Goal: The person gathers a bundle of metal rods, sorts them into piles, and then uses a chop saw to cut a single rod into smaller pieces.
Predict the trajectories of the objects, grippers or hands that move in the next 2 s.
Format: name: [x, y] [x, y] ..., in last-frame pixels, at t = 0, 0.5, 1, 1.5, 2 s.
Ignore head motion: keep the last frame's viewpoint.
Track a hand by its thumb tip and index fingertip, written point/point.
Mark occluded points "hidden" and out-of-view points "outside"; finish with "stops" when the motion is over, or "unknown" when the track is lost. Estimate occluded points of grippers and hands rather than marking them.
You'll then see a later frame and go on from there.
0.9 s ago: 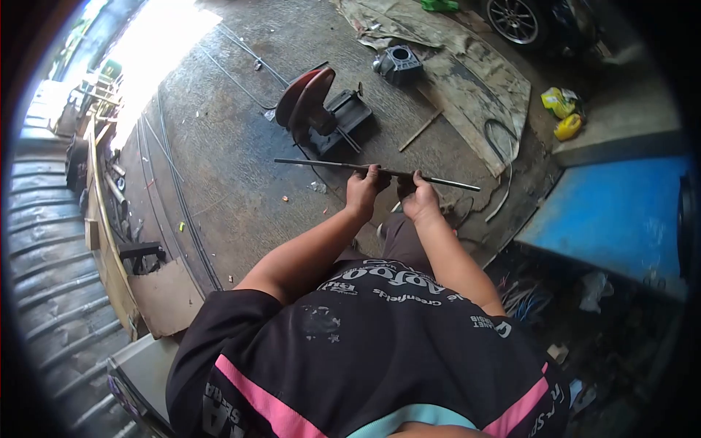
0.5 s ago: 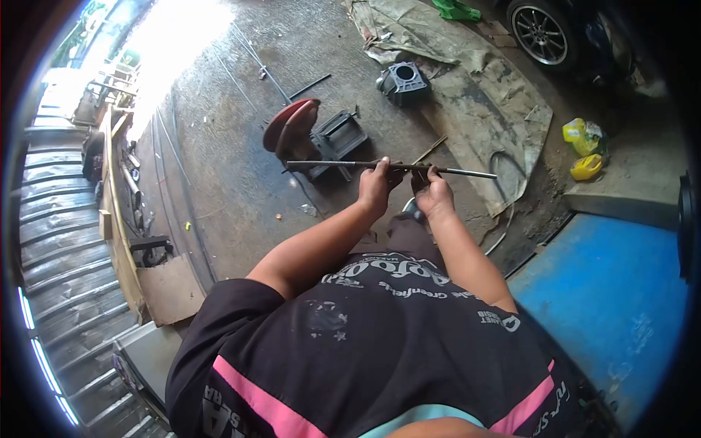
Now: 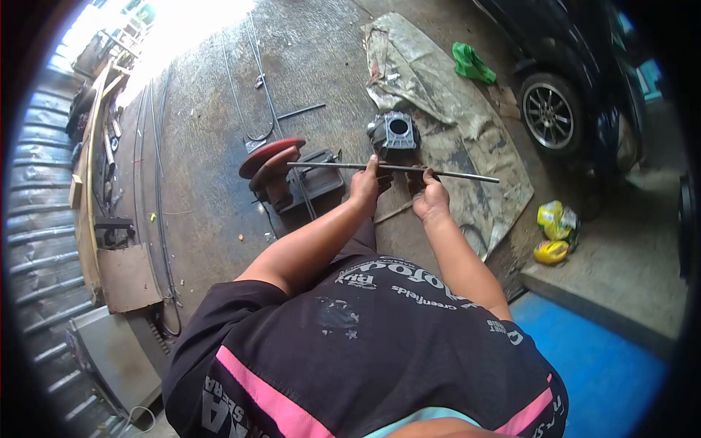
straight metal rod: [393, 168] [325, 75] [264, 78] [291, 98] [352, 180]
left hand: [373, 157]/[385, 165] [309, 74]/[322, 79] [258, 83]/[264, 81] [289, 101]/[293, 99] [351, 182]/[354, 178]
right hand: [429, 167]/[424, 165] [354, 57]/[350, 62] [273, 59]/[272, 65] [284, 83]/[287, 86] [345, 164]/[348, 161]

